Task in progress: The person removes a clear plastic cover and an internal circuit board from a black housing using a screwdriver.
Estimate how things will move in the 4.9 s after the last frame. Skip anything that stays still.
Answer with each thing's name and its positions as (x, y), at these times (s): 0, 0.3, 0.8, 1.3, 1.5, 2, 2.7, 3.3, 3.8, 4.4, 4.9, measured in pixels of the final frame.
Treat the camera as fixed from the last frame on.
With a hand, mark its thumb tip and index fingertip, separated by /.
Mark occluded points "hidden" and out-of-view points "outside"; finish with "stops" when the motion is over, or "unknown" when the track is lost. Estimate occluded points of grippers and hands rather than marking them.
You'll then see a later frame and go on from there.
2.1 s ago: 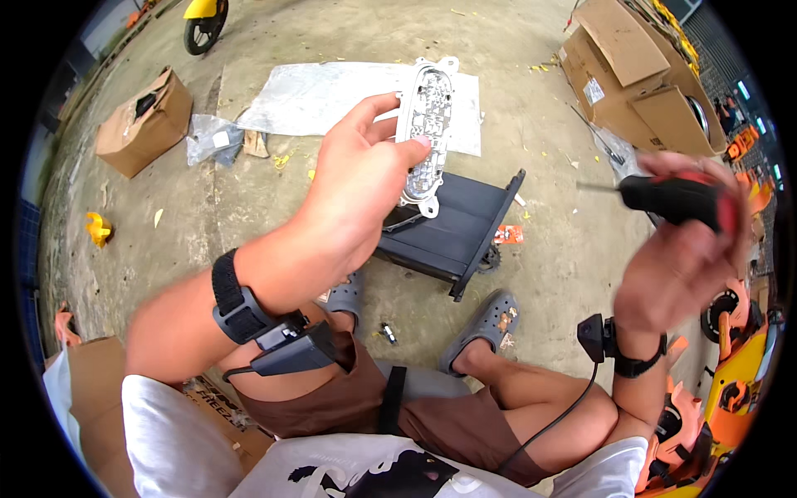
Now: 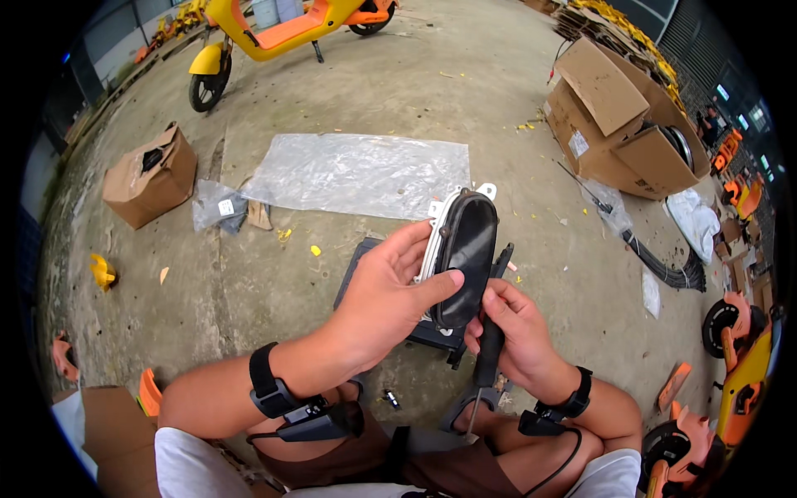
dark glossy oval plastic cover: (466, 259) (459, 266) (460, 271) (467, 296) (456, 312) (451, 319) (459, 269) (409, 214) (374, 203) (370, 224) (388, 232)
white oval circuit board module with wires: (438, 249) (453, 266) (456, 271) (467, 296) (459, 310) (455, 317) (461, 273) (412, 221) (379, 209) (376, 229) (393, 238)
black and red screwdriver: (489, 349) (485, 356) (485, 355) (504, 343) (501, 348) (496, 353) (496, 353) (501, 339) (416, 377) (507, 330) (507, 341)
large black plastic housing: (405, 299) (405, 299) (405, 299) (405, 299) (405, 299) (405, 299) (405, 299) (405, 299) (434, 279) (405, 273) (405, 273)
left hand: (462, 278)/(452, 229) (465, 294)/(453, 238) (461, 302)/(452, 249) (461, 328)/(461, 279) (459, 308)/(454, 259) (454, 289)/(448, 267) (456, 298)/(455, 286) (390, 206)/(418, 207) (373, 204)/(385, 190) (362, 224)/(382, 212) (379, 237)/(403, 223)
right hand: (489, 293)/(473, 292) (483, 298)/(468, 304) (474, 308)/(465, 296) (485, 304)/(477, 290) (474, 314)/(466, 309) (470, 313)/(462, 309) (463, 321)/(445, 317) (514, 301)/(515, 291) (400, 337)/(426, 305) (526, 313)/(515, 322) (520, 324)/(515, 336)

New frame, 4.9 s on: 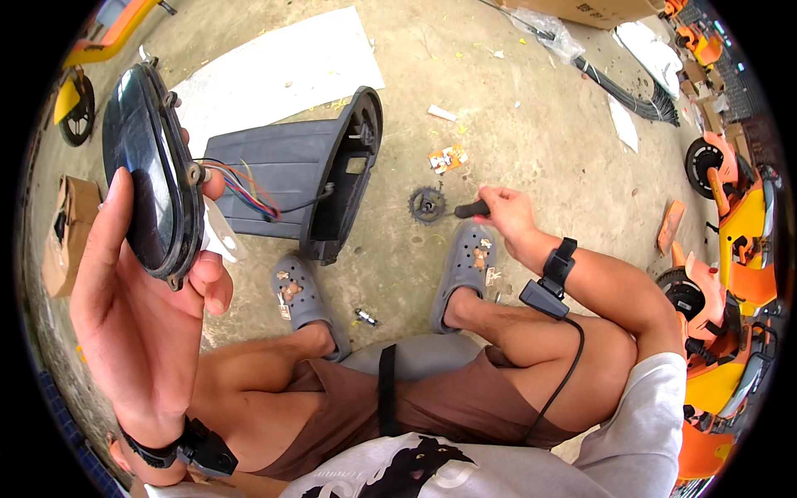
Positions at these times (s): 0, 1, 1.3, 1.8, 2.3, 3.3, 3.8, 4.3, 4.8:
dark glossy oval plastic cover: (152, 172) (177, 171) (185, 170) (188, 167) (178, 169) (179, 174) (176, 174) (187, 169) (191, 167)
white oval circuit board module with wires: (164, 174) (189, 176) (198, 174) (203, 172) (190, 174) (189, 179) (186, 178) (196, 172) (201, 168)
black and red screwdriver: (471, 209) (466, 192) (493, 157) (485, 147) (483, 150) (464, 175) (466, 175) (468, 177) (446, 142)
small dark toothed gear: (427, 204) (408, 237) stops
small orange packet: (448, 158) (448, 158) (450, 160) (432, 142) stops
left hand: (128, 196)/(183, 137) (154, 180)/(202, 142) (162, 186)/(216, 141) (165, 188)/(219, 143) (159, 185)/(207, 142) (155, 179)/(210, 144) (151, 177)/(204, 149) (166, 172)/(221, 148) (180, 180)/(214, 159)
right hand: (481, 185)/(479, 201) (473, 183)/(476, 182) (490, 152)/(493, 151) (485, 146)/(489, 139) (485, 154)/(491, 152) (464, 178)/(472, 176) (465, 176)/(473, 176) (467, 181)/(475, 178) (446, 145)/(450, 146)

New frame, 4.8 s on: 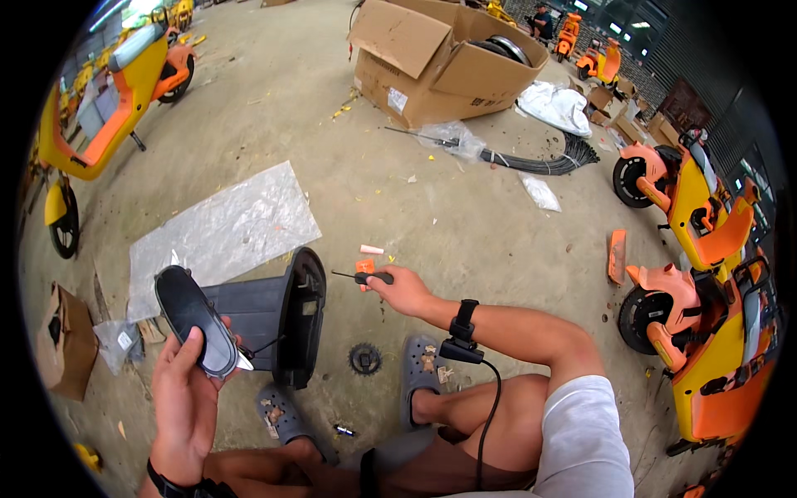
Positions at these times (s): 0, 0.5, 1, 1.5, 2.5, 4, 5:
dark glossy oval plastic cover: (196, 319) (193, 319) (202, 317) (207, 325) (198, 326) (198, 328) (238, 352)
white oval circuit board module with wires: (202, 320) (198, 319) (205, 318) (210, 328) (200, 329) (201, 331) (241, 355)
black and red screwdriver: (371, 278) (316, 249) (297, 269) (330, 284) (355, 277) (347, 285) (402, 227)
left hand: (191, 326)/(207, 314) (195, 331)/(202, 313) (200, 323)/(214, 312) (196, 320)/(215, 309) (186, 324)/(208, 313) (185, 324)/(209, 315) (229, 347)/(248, 341)
right hand: (369, 280)/(376, 279) (319, 255)/(318, 246) (330, 243)/(306, 265) (364, 251)/(337, 285) (389, 251)/(363, 282) (376, 257)/(363, 289) (454, 218)/(426, 174)

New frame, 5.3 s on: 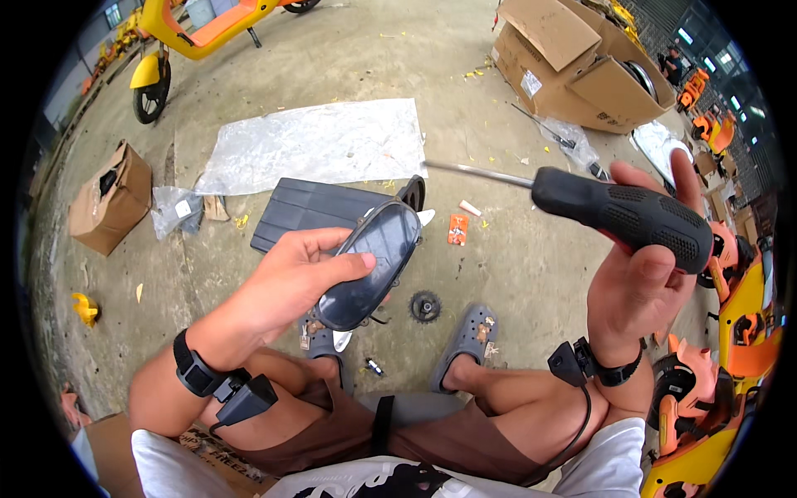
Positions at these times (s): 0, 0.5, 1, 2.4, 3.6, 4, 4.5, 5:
dark glossy oval plastic cover: (370, 265) (367, 270) (367, 270) (362, 262) (357, 264) (360, 270) (356, 276) (357, 277)
white oval circuit board module with wires: (372, 269) (370, 274) (369, 273) (364, 266) (357, 270) (360, 276) (356, 282) (357, 283)
black and red screwdriver: (600, 209) (584, 231) (575, 231) (594, 225) (562, 166) (558, 188) (552, 172) (554, 183)
left hand: (372, 258)/(382, 256) (373, 265)/(380, 259) (372, 264)/(381, 260) (363, 251)/(381, 252) (357, 254)/(365, 252) (361, 259)/(372, 254) (355, 267)/(366, 265) (356, 266)/(364, 267)
right hand: (666, 260)/(655, 150) (657, 270)/(648, 145) (650, 267)/(636, 146) (670, 265)/(652, 148) (545, 200)/(582, 116) (566, 206)/(578, 113) (543, 194)/(566, 142) (544, 190)/(568, 152)

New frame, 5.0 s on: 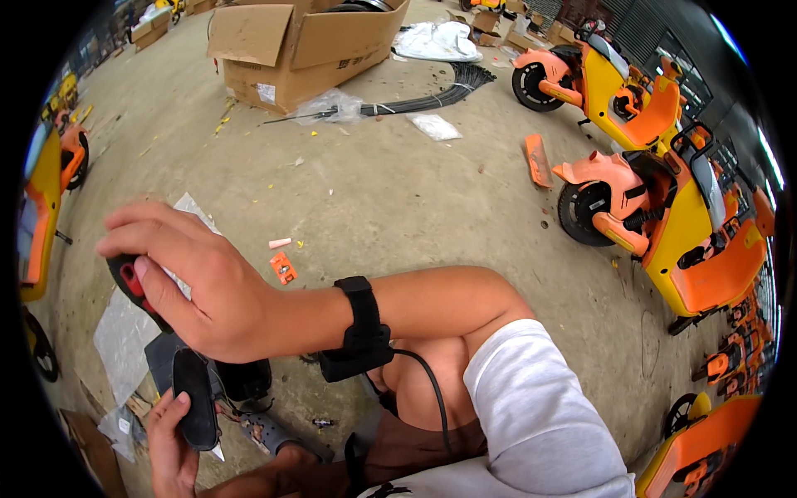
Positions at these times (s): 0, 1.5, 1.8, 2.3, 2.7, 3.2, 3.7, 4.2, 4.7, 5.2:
black and red screwdriver: (137, 281) (147, 297) (143, 303) (146, 296) (144, 298) (143, 307) (151, 300) (135, 315) (139, 309) (136, 319)
left hand: (182, 394)/(197, 386) (190, 390)/(208, 381) (190, 392)/(207, 381) (190, 392)/(206, 382) (190, 395)/(206, 385) (192, 395)/(209, 386) (193, 393)/(210, 386) (194, 396)/(211, 386) (198, 396)/(214, 387) (202, 398)/(218, 389)
right hand: (140, 291)/(121, 257) (156, 256)/(120, 189) (153, 275)/(116, 193) (162, 291)/(123, 189) (158, 296)/(123, 193) (152, 304)/(117, 190) (160, 293)/(134, 192) (127, 303)/(106, 187) (145, 303)/(116, 197) (144, 319)/(116, 226)

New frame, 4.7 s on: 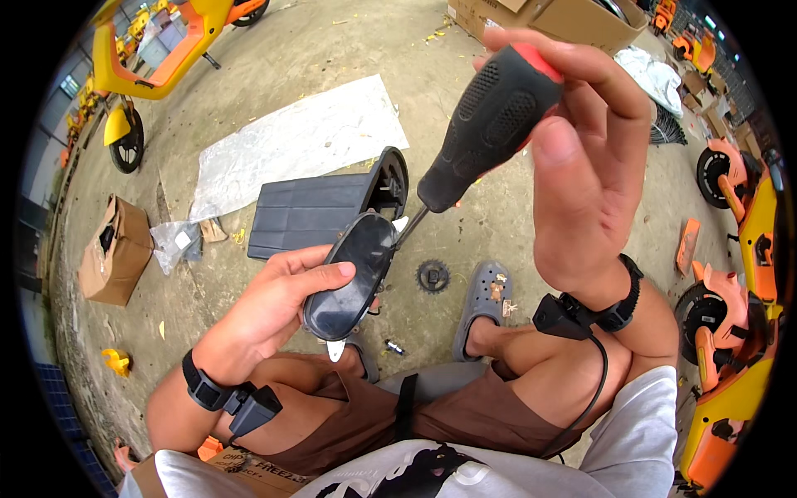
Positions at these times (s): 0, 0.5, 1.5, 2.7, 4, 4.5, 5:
dark glossy oval plastic cover: (351, 276) (352, 278) (347, 260) (389, 216) (379, 218) (336, 195) (291, 165)
white oval circuit board module with wires: (354, 281) (354, 283) (351, 266) (392, 222) (382, 224) (340, 199) (295, 168)
black and red screwdriver: (482, 132) (471, 138) (537, 96) (489, 250) (488, 250) (462, 178) (443, 161)
left hand: (351, 264)/(366, 263) (354, 268)/(372, 267) (345, 249)/(364, 251) (389, 205)/(399, 206) (373, 216)/(380, 207) (334, 193)/(345, 183) (276, 166)/(297, 152)
right hand: (523, 134)/(567, 18) (518, 149)/(533, 36) (555, 78)/(552, 56) (490, 249)/(496, 252) (488, 246)/(488, 261) (472, 170)/(460, 190) (470, 147)/(439, 185)

